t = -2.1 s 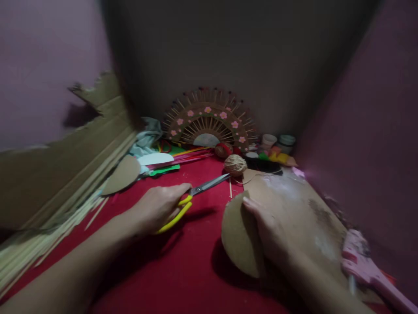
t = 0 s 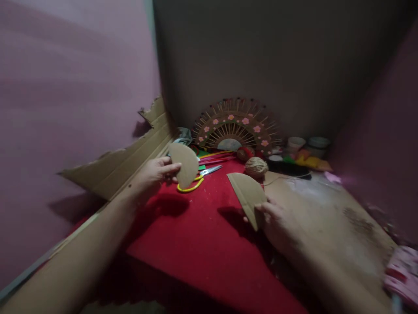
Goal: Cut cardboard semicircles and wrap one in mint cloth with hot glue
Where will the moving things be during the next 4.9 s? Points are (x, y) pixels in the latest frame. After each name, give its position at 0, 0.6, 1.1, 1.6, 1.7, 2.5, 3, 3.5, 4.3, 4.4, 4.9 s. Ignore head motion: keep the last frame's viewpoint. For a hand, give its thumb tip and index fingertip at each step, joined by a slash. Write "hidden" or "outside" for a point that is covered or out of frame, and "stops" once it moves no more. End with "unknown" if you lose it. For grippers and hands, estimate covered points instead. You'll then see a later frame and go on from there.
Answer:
cardboard semicircle: (248, 197) (254, 192) (249, 201) (287, 217) (295, 225) (310, 229) (314, 231) (310, 232) (302, 230) stops
cardboard semicircle: (184, 164) (244, 184) (244, 195) (287, 210) (295, 217) (311, 222) (315, 225) (310, 227) (301, 224) stops
left hand: (183, 167)/(182, 168) (247, 194)/(235, 199) (237, 200)/(240, 186) (273, 218)/(267, 213) (279, 224)/(275, 219) (287, 225)/(283, 221) (288, 225)/(284, 220) (291, 226)/(291, 217) (267, 222)/(270, 224) (270, 224)/(269, 224) (286, 229)/(284, 213)
right hand: (253, 206)/(254, 198) (254, 196)/(252, 182) (251, 206)/(246, 187) (296, 225)/(290, 210) (306, 235)/(299, 220) (336, 257)/(322, 218) (391, 243)/(351, 215) (318, 240)/(307, 227) (317, 240)/(310, 230) stops

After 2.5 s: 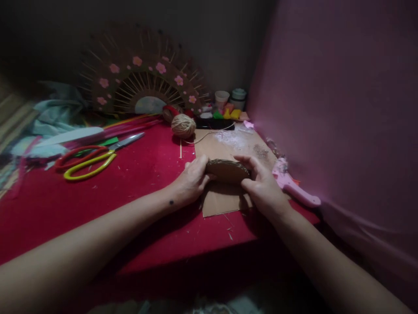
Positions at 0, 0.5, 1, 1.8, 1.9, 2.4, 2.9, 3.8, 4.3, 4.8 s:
cardboard semicircle: (227, 171) (229, 171) (225, 173) (222, 174) (222, 174) (222, 173) (226, 171) (191, 127) (187, 140) (184, 144)
cardboard semicircle: (227, 165) (230, 166) (224, 170) (218, 170) (219, 170) (220, 169) (224, 168) (185, 117) (185, 131) (182, 137)
left hand: (212, 175)/(207, 173) (213, 175)/(208, 172) (211, 174)/(212, 167) (197, 179)/(200, 180) (200, 180)/(200, 180) (211, 179)/(209, 166) (209, 173)/(206, 176) (172, 143)/(176, 128) (171, 144)/(177, 118) (174, 146)/(178, 121)
right hand: (243, 184)/(234, 158) (267, 159)/(252, 149) (230, 177)/(224, 170) (230, 178)/(225, 172) (230, 177)/(225, 171) (230, 177)/(225, 173) (230, 176)/(227, 172) (176, 136)/(179, 133) (168, 151)/(168, 159) (170, 153)/(173, 158)

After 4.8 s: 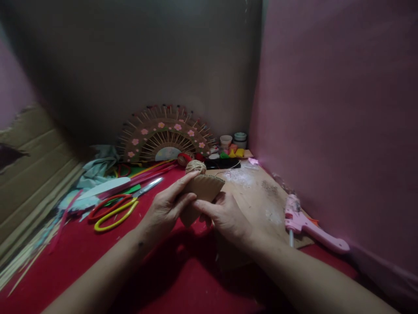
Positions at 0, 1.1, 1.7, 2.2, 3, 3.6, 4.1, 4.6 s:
cardboard semicircle: (202, 192) (207, 185) (202, 196) (197, 192) (198, 194) (193, 213) (194, 216) (205, 188)
cardboard semicircle: (202, 189) (205, 182) (202, 196) (197, 195) (198, 194) (193, 210) (193, 212) (205, 188)
left hand: (194, 194)/(197, 172) (200, 201)/(198, 200) (200, 200)/(203, 181) (187, 194)/(190, 193) (193, 197)/(199, 178) (186, 219)/(203, 193) (188, 225)/(199, 210) (196, 191)/(198, 193)
right hand: (192, 203)/(194, 206) (206, 194)/(204, 188) (201, 197)/(203, 195) (199, 199)/(197, 196) (199, 202)/(195, 195) (197, 213)/(197, 211) (197, 218)/(195, 216) (210, 184)/(209, 185)

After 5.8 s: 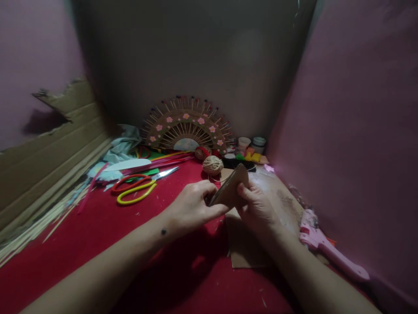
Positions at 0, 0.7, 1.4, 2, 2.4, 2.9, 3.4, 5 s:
cardboard semicircle: (231, 189) (235, 189) (237, 185) (247, 205) (252, 249) (226, 190) (219, 192) (219, 201)
cardboard semicircle: (229, 187) (234, 188) (237, 185) (247, 209) (250, 253) (225, 190) (220, 192) (219, 201)
left hand: (228, 207)/(216, 207) (213, 204)/(212, 209) (222, 200)/(225, 193) (220, 202)/(225, 194) (224, 226)/(230, 221) (221, 194)/(216, 195) (220, 208)/(225, 190) (222, 215)/(222, 201)
right hand: (236, 185)/(232, 177) (236, 194)/(237, 184) (250, 187)/(247, 181) (258, 195)/(253, 172) (235, 227)/(225, 228) (225, 187)/(225, 181) (219, 191)/(218, 183) unknown

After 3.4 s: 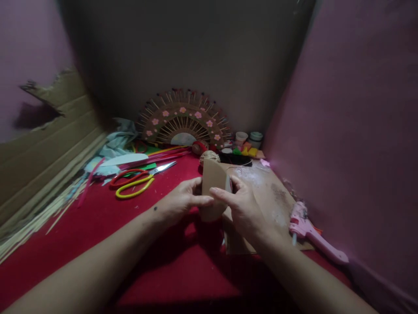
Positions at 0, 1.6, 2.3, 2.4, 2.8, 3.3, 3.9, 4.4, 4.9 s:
cardboard semicircle: (214, 187) (215, 195) (219, 194) (220, 193) (226, 190) (231, 187) (231, 186) (233, 185) (232, 181)
cardboard semicircle: (216, 187) (215, 195) (216, 190) (217, 189) (224, 186) (229, 183) (229, 182) (230, 181) (230, 178)
left hand: (216, 201)/(220, 185) (218, 208)/(218, 195) (216, 208)/(213, 202) (217, 207)/(212, 202) (219, 213)/(216, 196) (221, 208)/(221, 188) (218, 206)/(217, 198) (215, 205)/(215, 196) (218, 204)/(219, 202)

